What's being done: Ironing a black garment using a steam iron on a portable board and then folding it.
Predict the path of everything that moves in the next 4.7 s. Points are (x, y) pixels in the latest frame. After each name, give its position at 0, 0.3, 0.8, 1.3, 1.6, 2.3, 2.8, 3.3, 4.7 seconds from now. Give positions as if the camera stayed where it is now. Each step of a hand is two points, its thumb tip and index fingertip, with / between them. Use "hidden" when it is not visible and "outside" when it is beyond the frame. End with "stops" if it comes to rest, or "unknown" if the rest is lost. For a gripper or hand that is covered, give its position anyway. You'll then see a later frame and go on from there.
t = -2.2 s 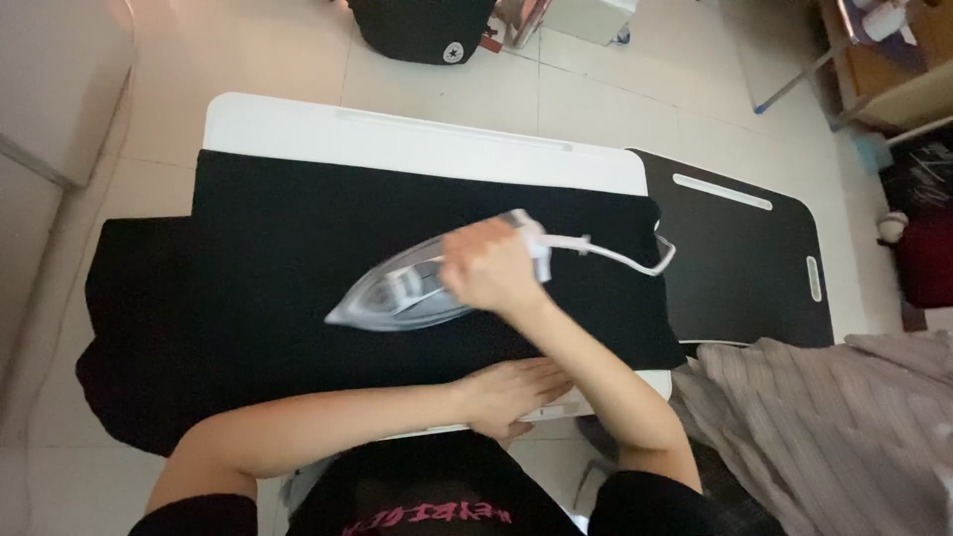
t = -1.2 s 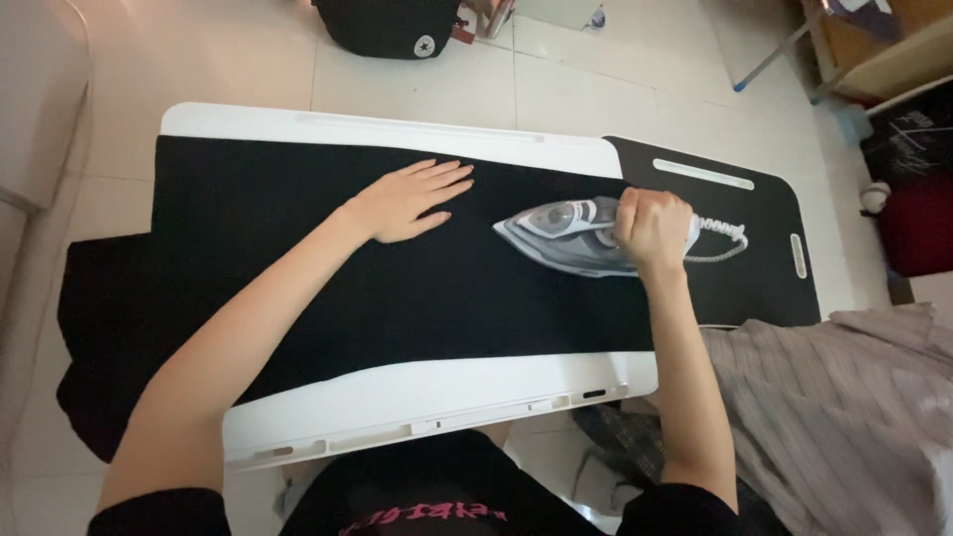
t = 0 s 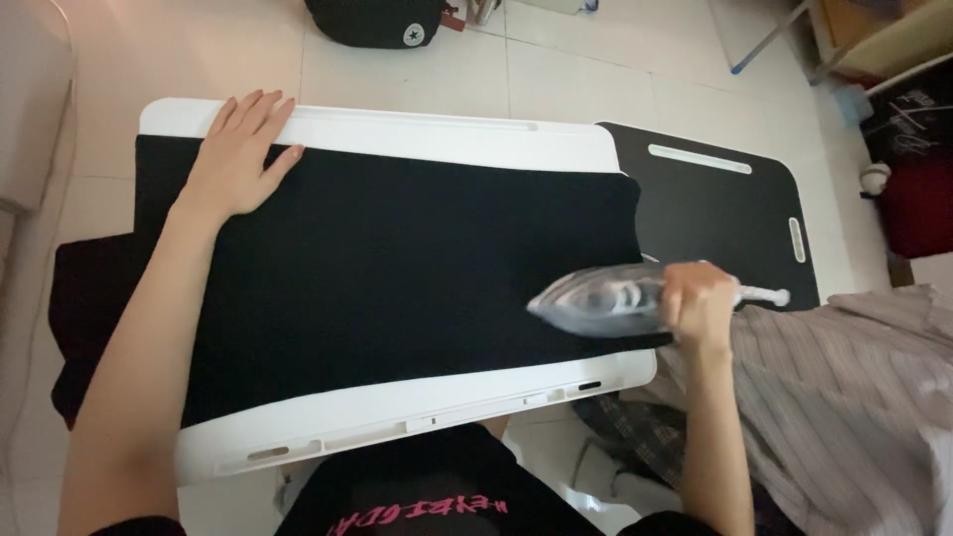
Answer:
grey and white steam iron: (628, 301) (646, 277) (566, 339) (569, 369) (612, 357) (513, 312) (477, 299) (460, 308) (273, 319)
left hand: (296, 146)/(288, 100) (296, 144)/(287, 99) (299, 147)/(288, 100) (462, 270)/(495, 239) (504, 273)/(533, 243) (522, 244)/(546, 223) (398, 150)/(401, 132) (201, 116)/(190, 88) (220, 112)/(201, 82)
right hand: (672, 281)/(671, 294) (691, 249)/(693, 270) (605, 320)/(601, 328) (615, 351)/(606, 370) (670, 337)/(655, 353) (538, 282)/(551, 309) (499, 263)/(503, 273) (470, 294)/(479, 297) (238, 276)/(287, 306)

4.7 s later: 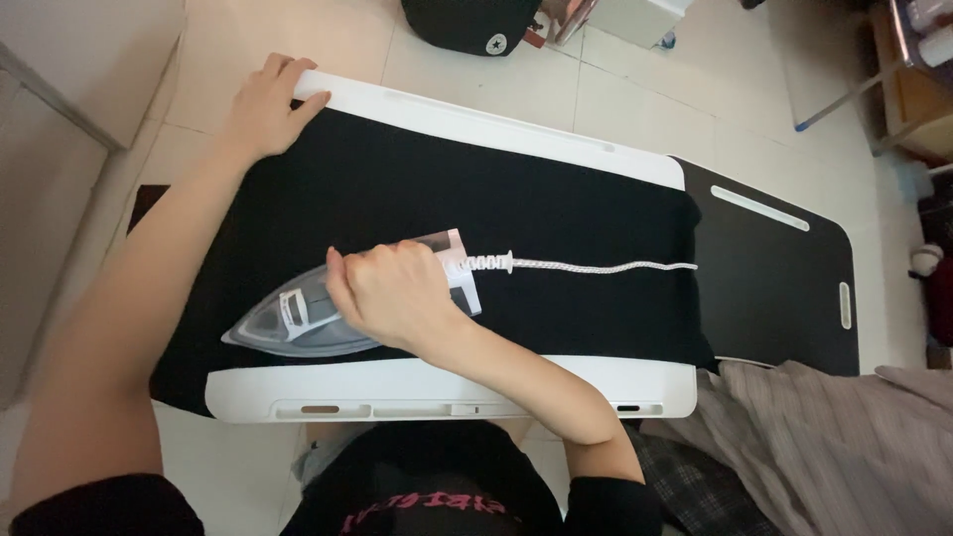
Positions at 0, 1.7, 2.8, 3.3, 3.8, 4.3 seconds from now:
grey and white steam iron: (353, 302) (553, 318) (650, 337) (656, 263) (559, 344) (576, 232)
left hand: (319, 95)/(307, 66) outside/(656, 526) (366, 347)/(356, 277) (356, 347)/(349, 279) stops
right hand: (332, 256)/(365, 292) (582, 284)/(591, 321) (697, 316)/(696, 329) (719, 226)/(701, 261) (587, 324)/(585, 333) (618, 183)/(618, 214)

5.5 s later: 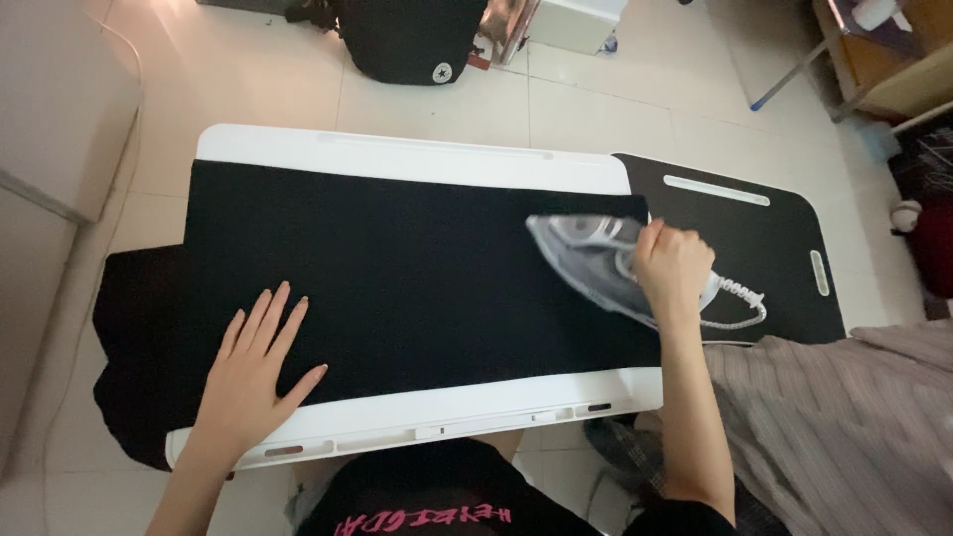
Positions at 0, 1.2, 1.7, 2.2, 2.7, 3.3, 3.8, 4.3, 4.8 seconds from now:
grey and white steam iron: (618, 265) (607, 278) (621, 342) (634, 310) (596, 298) (546, 252) (513, 340) (515, 250) (515, 349)
black garment: (354, 292) (345, 309) stops
left hand: (323, 369)/(303, 305) (365, 373)/(374, 317) (366, 372)/(375, 315) (368, 377)/(368, 316) stops
right hand: (656, 224)/(659, 251) (650, 237)/(648, 271) (648, 319)/(669, 341) (672, 279)/(671, 296) (631, 276)/(634, 287) (579, 209)/(585, 234) (529, 322)/(534, 332) (540, 202)/(542, 234) (526, 336)/(547, 352)

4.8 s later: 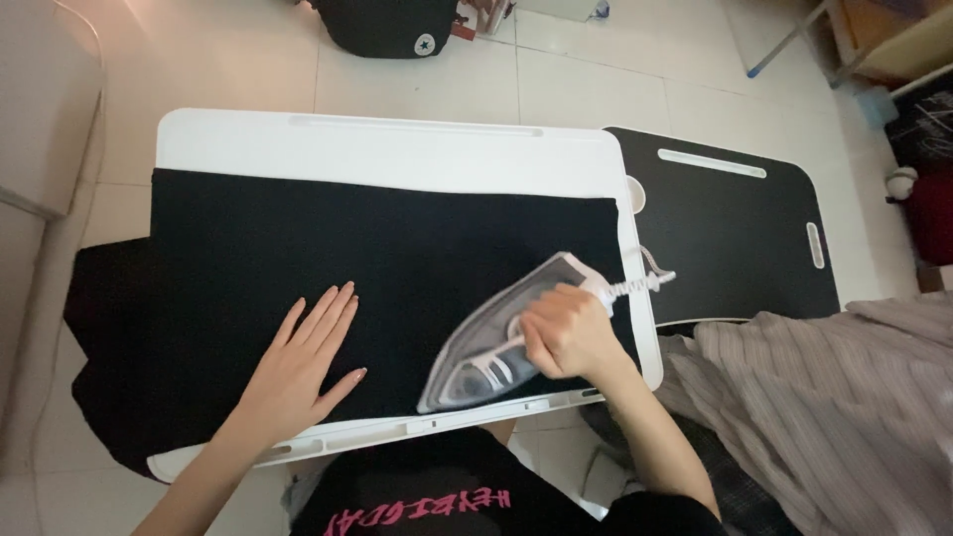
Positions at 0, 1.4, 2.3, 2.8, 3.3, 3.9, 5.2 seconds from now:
grey and white steam iron: (511, 337) (586, 319) (783, 239) (864, 144) (696, 185) (666, 212) (545, 211)
black garment: (335, 305) (335, 305) (354, 294) (344, 279) (346, 287) (331, 308) (337, 293)
left hand: (363, 370)/(360, 305) (353, 323)/(351, 265) (563, 311)/(574, 259) (661, 307)/(665, 276) (621, 388)/(645, 366) (611, 413)/(642, 364) (340, 188)/(341, 137)
right hand: (522, 323)/(544, 339) (620, 283)/(625, 315) (886, 220)/(851, 250) outside (796, 127)/(768, 147) (733, 162)/(718, 201) (582, 163)/(582, 194)

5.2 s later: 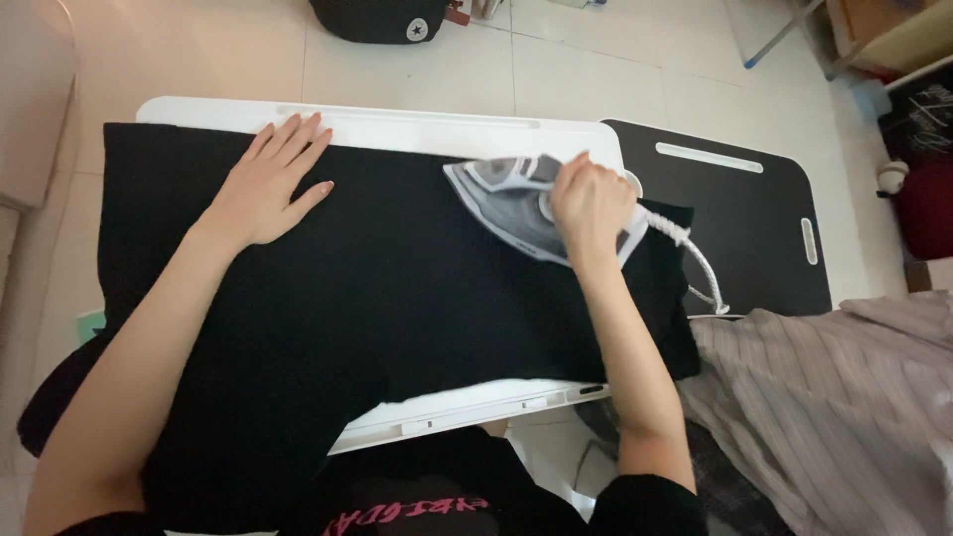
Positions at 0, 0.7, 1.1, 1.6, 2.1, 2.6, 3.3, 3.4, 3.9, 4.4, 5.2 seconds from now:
grey and white steam iron: (539, 208) (508, 241) (503, 245) (506, 187) (464, 264) (469, 203) (434, 156) (417, 131) (371, 186) (338, 215) (347, 249)
black garment: (325, 298) (325, 298) (325, 298) (325, 298) (325, 298) (325, 298) (338, 276) (339, 274) (332, 269) stops
left hand: (331, 184)/(332, 133) (327, 178)/(320, 125) (304, 156)/(287, 104) (306, 149)/(288, 99) (304, 148)/(288, 97) (303, 150)/(287, 98) (150, 107)/(146, 103) (136, 113)/(148, 117) (123, 105)/(119, 106) (119, 111)/(114, 108) (124, 102)/(113, 102)
right hand: (577, 159)/(577, 191) (539, 192)/(549, 223) (523, 209)/(534, 219) (543, 126)/(543, 166) (480, 225)/(490, 236) (488, 153)/(498, 169) (477, 93)/(494, 143) (444, 68)/(465, 109) (377, 114)/(399, 138) (324, 158)/(348, 168) (335, 205)/(363, 218)

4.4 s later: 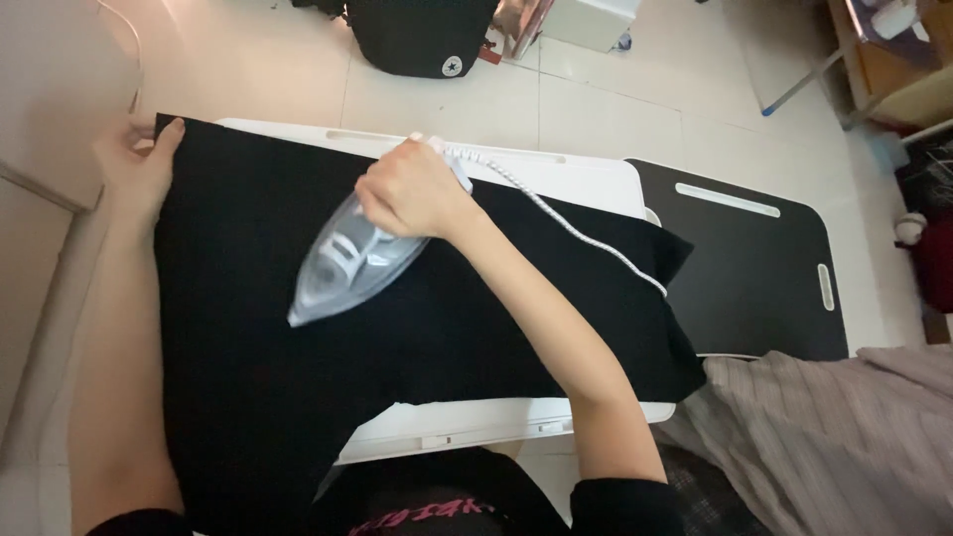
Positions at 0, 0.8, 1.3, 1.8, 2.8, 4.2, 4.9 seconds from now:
grey and white steam iron: (372, 241) (378, 274) (506, 321) (577, 254) (585, 245) (515, 361) (572, 302)
black garment: (357, 292) (353, 287) (351, 292) (353, 306) (353, 311) (371, 320) (354, 313)
left hand: (172, 130)/(168, 127) (176, 121)/(167, 121) (175, 126)/(165, 123) (417, 265)/(415, 211) (416, 263)/(413, 212) (409, 273)/(413, 223) (409, 271)/(413, 220)
right hand: (365, 188)/(385, 197) (371, 232)/(395, 245) (522, 303)/(537, 309) (619, 218)/(620, 245) (635, 203)/(625, 229) (525, 343)/(542, 351) (597, 272)/(612, 293)

